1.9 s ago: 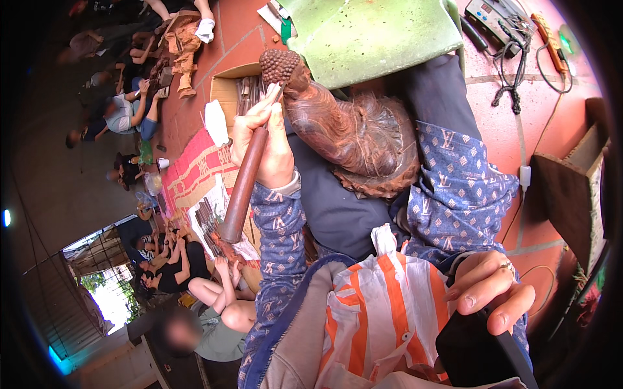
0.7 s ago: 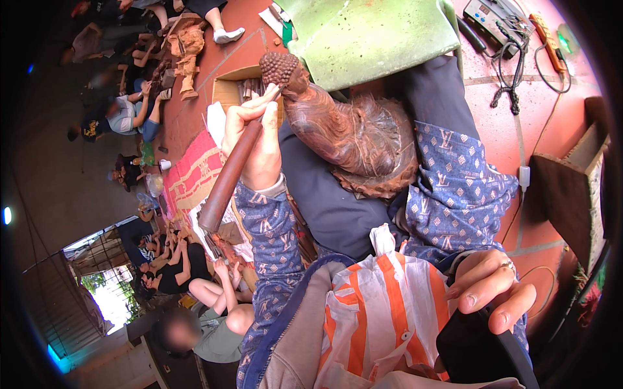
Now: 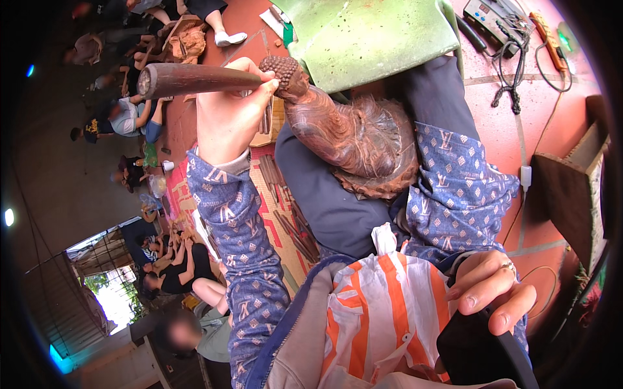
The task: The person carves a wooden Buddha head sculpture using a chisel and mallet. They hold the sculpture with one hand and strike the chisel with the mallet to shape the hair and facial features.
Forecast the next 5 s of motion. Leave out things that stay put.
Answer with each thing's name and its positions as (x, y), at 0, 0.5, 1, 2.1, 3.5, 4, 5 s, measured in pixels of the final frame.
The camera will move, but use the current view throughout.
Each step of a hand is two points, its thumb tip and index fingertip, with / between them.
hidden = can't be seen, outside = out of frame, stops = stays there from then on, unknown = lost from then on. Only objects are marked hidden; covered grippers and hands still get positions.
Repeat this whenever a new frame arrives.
wooden-handled carving chisel: (204, 80) (184, 108) (337, 120) (363, 121) (349, 130) (381, 140) (371, 98)
left hand: (270, 84)/(265, 84) (248, 87)/(230, 79) (339, 135)/(344, 97) (428, 161)/(391, 132) (403, 153)/(378, 150) (430, 179)/(430, 144) (430, 125)/(431, 92)
right hand: (492, 340)/(492, 326) (493, 344)/(493, 327) (470, 346)/(469, 329) (475, 335)/(465, 320) (476, 339)/(466, 324) (477, 338)/(467, 319) (481, 334)/(471, 317)

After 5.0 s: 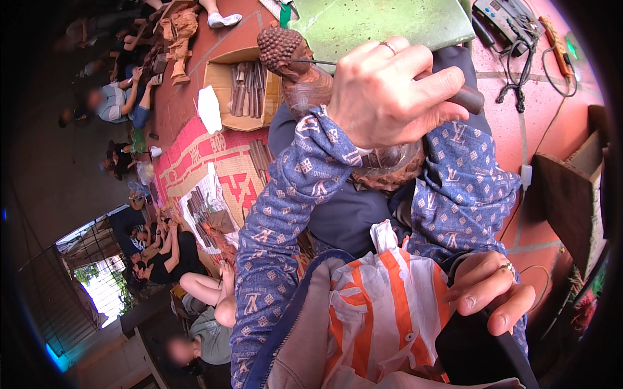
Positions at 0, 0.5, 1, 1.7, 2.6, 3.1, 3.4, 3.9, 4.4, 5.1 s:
wooden-handled carving chisel: (387, 78) (386, 77) (386, 71) (384, 114) (373, 112) (378, 99) (394, 107) (376, 109) (390, 85) (331, 18)
left hand: (450, 114)/(456, 78) (447, 112)/(452, 78) (453, 101)/(445, 64) (448, 156)/(420, 130) (428, 138)/(408, 127) (445, 116)/(417, 111) (466, 128)/(436, 119) (440, 131)/(411, 121) (456, 78)/(418, 78) outside
right hand: (497, 341)/(492, 326) (495, 342)/(493, 325) (492, 346)/(493, 328) (479, 344)/(496, 327) (491, 343)/(497, 325) (493, 347)/(495, 332) (489, 349)/(495, 334) (491, 348)/(498, 331) (488, 353)/(499, 336) (483, 347)/(501, 326)

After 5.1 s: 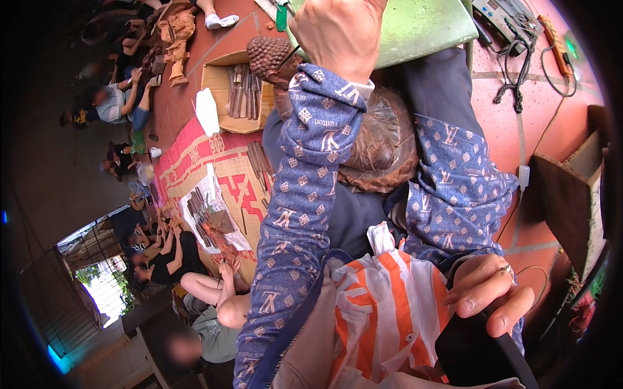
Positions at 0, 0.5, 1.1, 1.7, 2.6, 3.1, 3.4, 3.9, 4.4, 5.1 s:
wooden-handled carving chisel: (326, 24) (391, 31) (377, 43) (331, 20) (376, 36) (354, 25) (328, 17) (371, 35) (366, 23) (348, 30)
left hand: outside (447, 12)/(408, 4) (432, 42)/(398, 32) outside (436, 21)/(413, 5) outside outside (430, 20)/(400, 7) (421, 3)/outside (401, 10)/(374, 10)
right hand: (474, 347)/(490, 327) (490, 348)/(492, 334) (482, 350)/(496, 330) (484, 352)/(492, 333) (484, 349)/(496, 332) (486, 344)/(495, 331) (487, 343)/(494, 327) (487, 340)/(493, 325) (492, 342)/(495, 326) (481, 347)/(499, 326)

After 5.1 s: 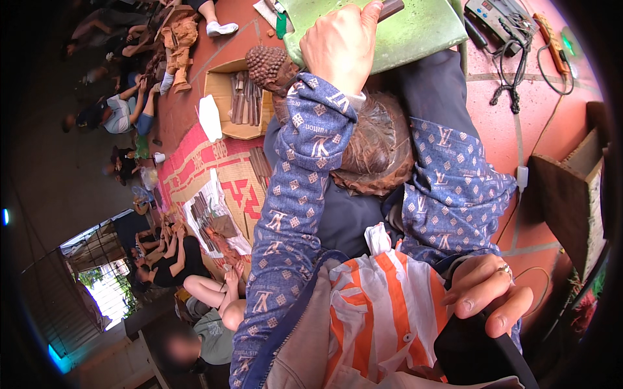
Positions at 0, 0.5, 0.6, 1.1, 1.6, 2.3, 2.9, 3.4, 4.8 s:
wooden-handled carving chisel: (339, 37) (366, 62) (364, 61) (370, 76) (366, 82) (372, 82) (363, 70) (380, 95) (342, 102)
left hand: (389, 14)/(363, 16) (428, 73)/(394, 54) (425, 71)/(391, 54) (429, 96)/(401, 74) (422, 100)/(394, 77) (429, 108)/(413, 76) (417, 81)/(395, 57) (421, 116)/(425, 91) (383, 131)/(369, 111)

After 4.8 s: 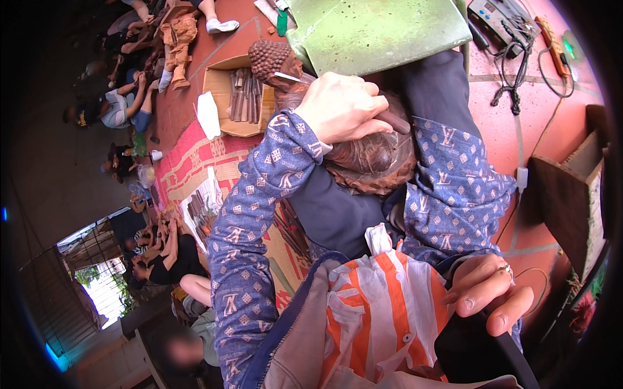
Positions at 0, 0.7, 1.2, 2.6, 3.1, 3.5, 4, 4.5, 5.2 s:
wooden-handled carving chisel: (345, 99) (328, 133) (351, 179) (290, 166) (297, 162) (309, 161) (311, 156) (310, 153) (308, 165)
left hand: (385, 129)/(371, 109) (355, 180)/(349, 153) (374, 220)/(391, 199) (295, 204)/(302, 187) (320, 212)/(300, 192) (336, 223)/(316, 205) (348, 205)/(324, 190) (341, 199)/(321, 185) (338, 226)/(324, 195)

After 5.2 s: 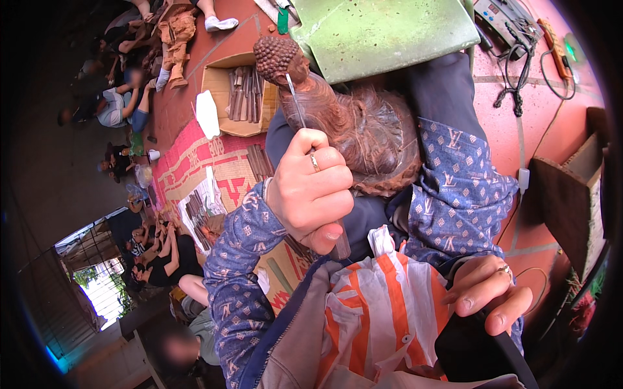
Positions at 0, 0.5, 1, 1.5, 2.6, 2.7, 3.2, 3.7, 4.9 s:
wooden-handled carving chisel: (314, 167) (271, 174) (243, 168) (282, 169) (273, 172) (257, 174) (287, 167) (246, 185) (313, 157)
left hand: (347, 232)/(330, 199) (252, 232)/(284, 199) (200, 211)/(258, 193) (282, 226)/(292, 199) (266, 227)/(281, 196) (239, 216)/(269, 198) (290, 228)/(300, 195) (275, 280)/(280, 221) (342, 205)/(322, 190)
right hand: (492, 343)/(490, 329) (489, 346)/(490, 328) (489, 344)/(491, 328) (486, 347)/(483, 330) (488, 345)/(484, 328) (488, 346)/(483, 330) (479, 353)/(478, 333) (480, 353)/(476, 337) (480, 352)/(480, 331)

